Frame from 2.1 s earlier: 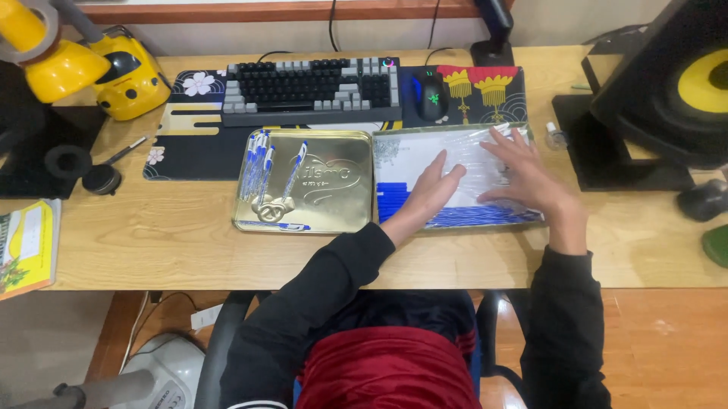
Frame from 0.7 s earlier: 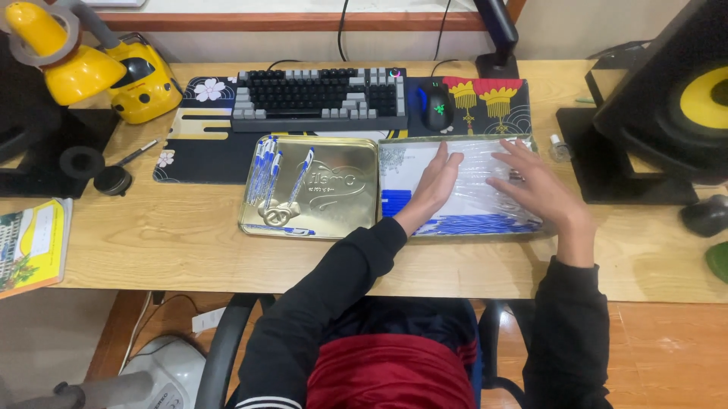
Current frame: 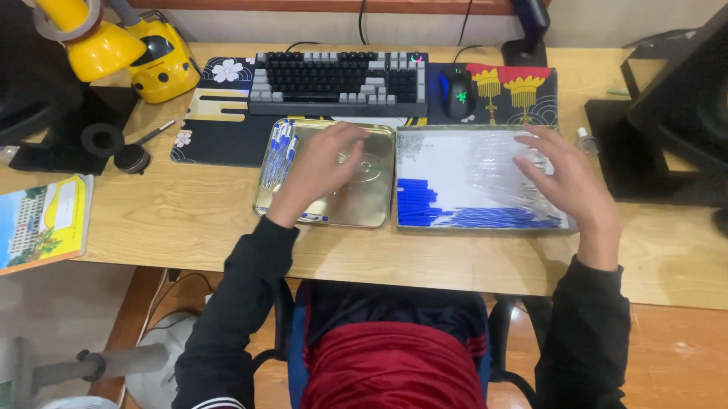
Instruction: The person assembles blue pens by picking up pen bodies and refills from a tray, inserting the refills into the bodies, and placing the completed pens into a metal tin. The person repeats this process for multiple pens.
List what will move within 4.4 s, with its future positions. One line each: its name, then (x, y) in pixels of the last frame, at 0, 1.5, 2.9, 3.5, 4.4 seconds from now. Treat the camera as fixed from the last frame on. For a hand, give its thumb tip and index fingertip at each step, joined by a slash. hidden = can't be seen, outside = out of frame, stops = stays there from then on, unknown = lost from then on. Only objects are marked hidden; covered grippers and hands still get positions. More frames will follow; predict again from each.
clear pen with blue and white trim: hidden (400, 123) (388, 153) (370, 146) (390, 160)
blue plastic pen tube: hidden hidden (422, 152) (438, 152) hidden
left hand: (359, 145)/(369, 137) (393, 136)/(399, 124) (375, 152)/(387, 152) (357, 145)/(370, 147) (384, 165)/(400, 161)
right hand: (516, 161)/(514, 141) (391, 170)/(408, 181) (424, 156)/(416, 152) (448, 159)/(445, 151) (419, 177)/(413, 165)

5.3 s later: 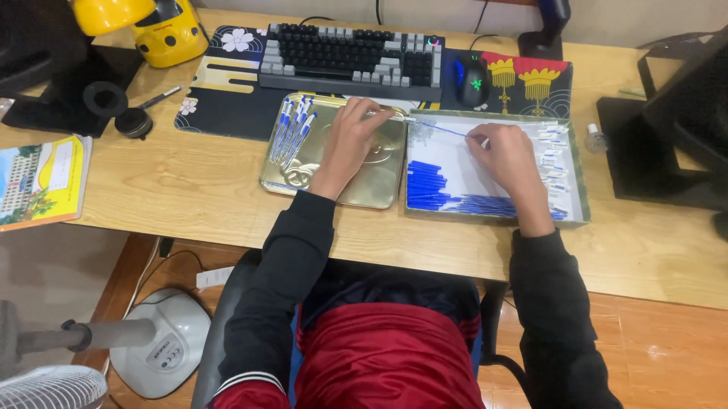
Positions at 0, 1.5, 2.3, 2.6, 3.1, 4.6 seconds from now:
clear pen with blue and white trim: (389, 115) (398, 103) (440, 127) (529, 126) (532, 127) hidden
thin blue pen refill: (444, 130) (506, 200) hidden hidden hidden hidden
left hand: (369, 127)/(394, 117) (371, 119)/(390, 104) (384, 112)/(393, 110) (336, 121)/(334, 114) (316, 112)/(315, 113) (387, 125)/(401, 105)
right hand: (470, 142)/(469, 136) (522, 212)/(513, 201) (460, 136)/(452, 120) (528, 137)/(525, 124) (535, 137)/(532, 124) (485, 135)/(480, 126)

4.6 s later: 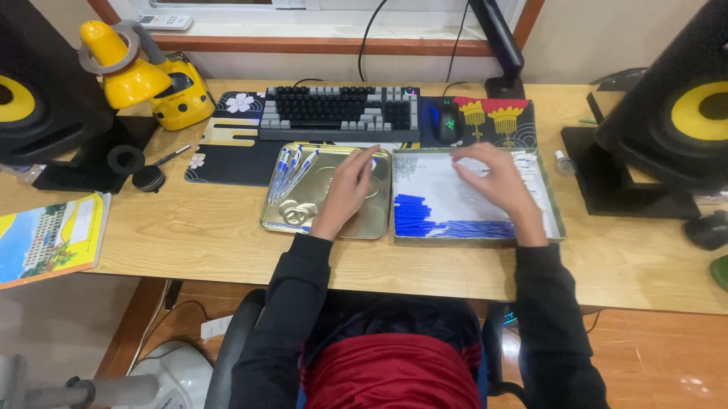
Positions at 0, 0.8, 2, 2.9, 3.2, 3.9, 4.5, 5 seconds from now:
clear pen with blue and white trim: (371, 166) (398, 179) (396, 169) (396, 170) (397, 173) (394, 170) (403, 173) (398, 183)
left hand: (370, 164)/(381, 147) (399, 184)/(409, 174) (396, 177)/(401, 168) (395, 181)/(401, 170) (394, 186)/(400, 174) (394, 178)/(399, 168) (397, 182)/(405, 172) (391, 182)/(399, 178)
right hand: (456, 167)/(450, 159) (416, 175)/(416, 170) (397, 192)/(410, 213) (391, 197)/(405, 214) (392, 195)/(404, 212) (391, 192)/(401, 214) (407, 177)/(407, 194) (422, 177)/(418, 175)

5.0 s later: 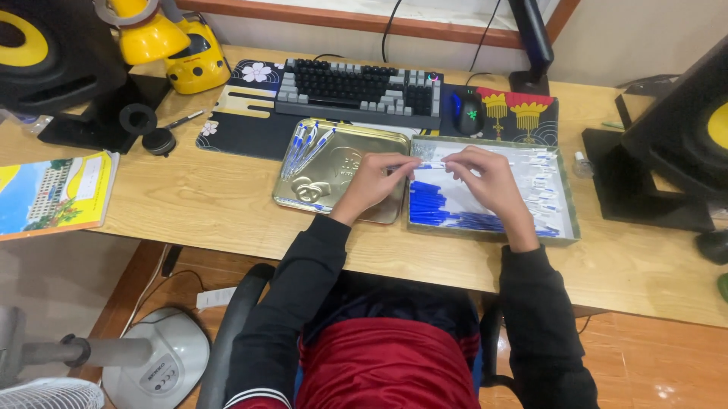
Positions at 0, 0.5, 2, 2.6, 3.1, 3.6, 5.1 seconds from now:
clear pen with blue and white trim: (422, 167) (423, 163) (406, 156) (411, 168) (410, 162) (405, 150) (404, 141)
thin blue pen refill: hidden hidden hidden hidden (429, 170) (446, 159) (493, 217)
left hand: (416, 166)/(424, 162) (409, 158)/(416, 166) (400, 149)/(406, 157) (416, 174)/(419, 159) (416, 169)/(419, 154) (397, 147)/(399, 141) (394, 143)/(399, 136)
right hand: (448, 164)/(444, 161) (454, 163)/(451, 158) (433, 182)/(428, 173) (445, 175)/(435, 167) (439, 180)/(434, 170) (467, 170)/(465, 163) (509, 219)/(504, 215)

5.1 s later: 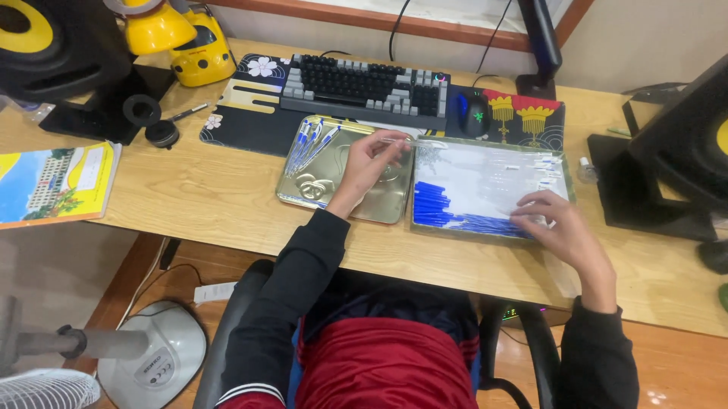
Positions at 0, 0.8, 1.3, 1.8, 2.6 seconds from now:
clear pen with blue and white trim: (412, 142) (508, 172) (530, 177) hidden hidden
clear pen with blue and white trim: (318, 149) (318, 149) (335, 134) (330, 134) (419, 168)
left hand: (403, 144)/(408, 136) (372, 132)/(378, 131) (342, 150)/(343, 138) (327, 153)/(328, 134) (418, 164)/(429, 149)
right hand: (515, 224)/(510, 219) (510, 177)/(506, 167) (541, 183)/(538, 174) (548, 172)/(536, 168) (435, 163)/(432, 150)

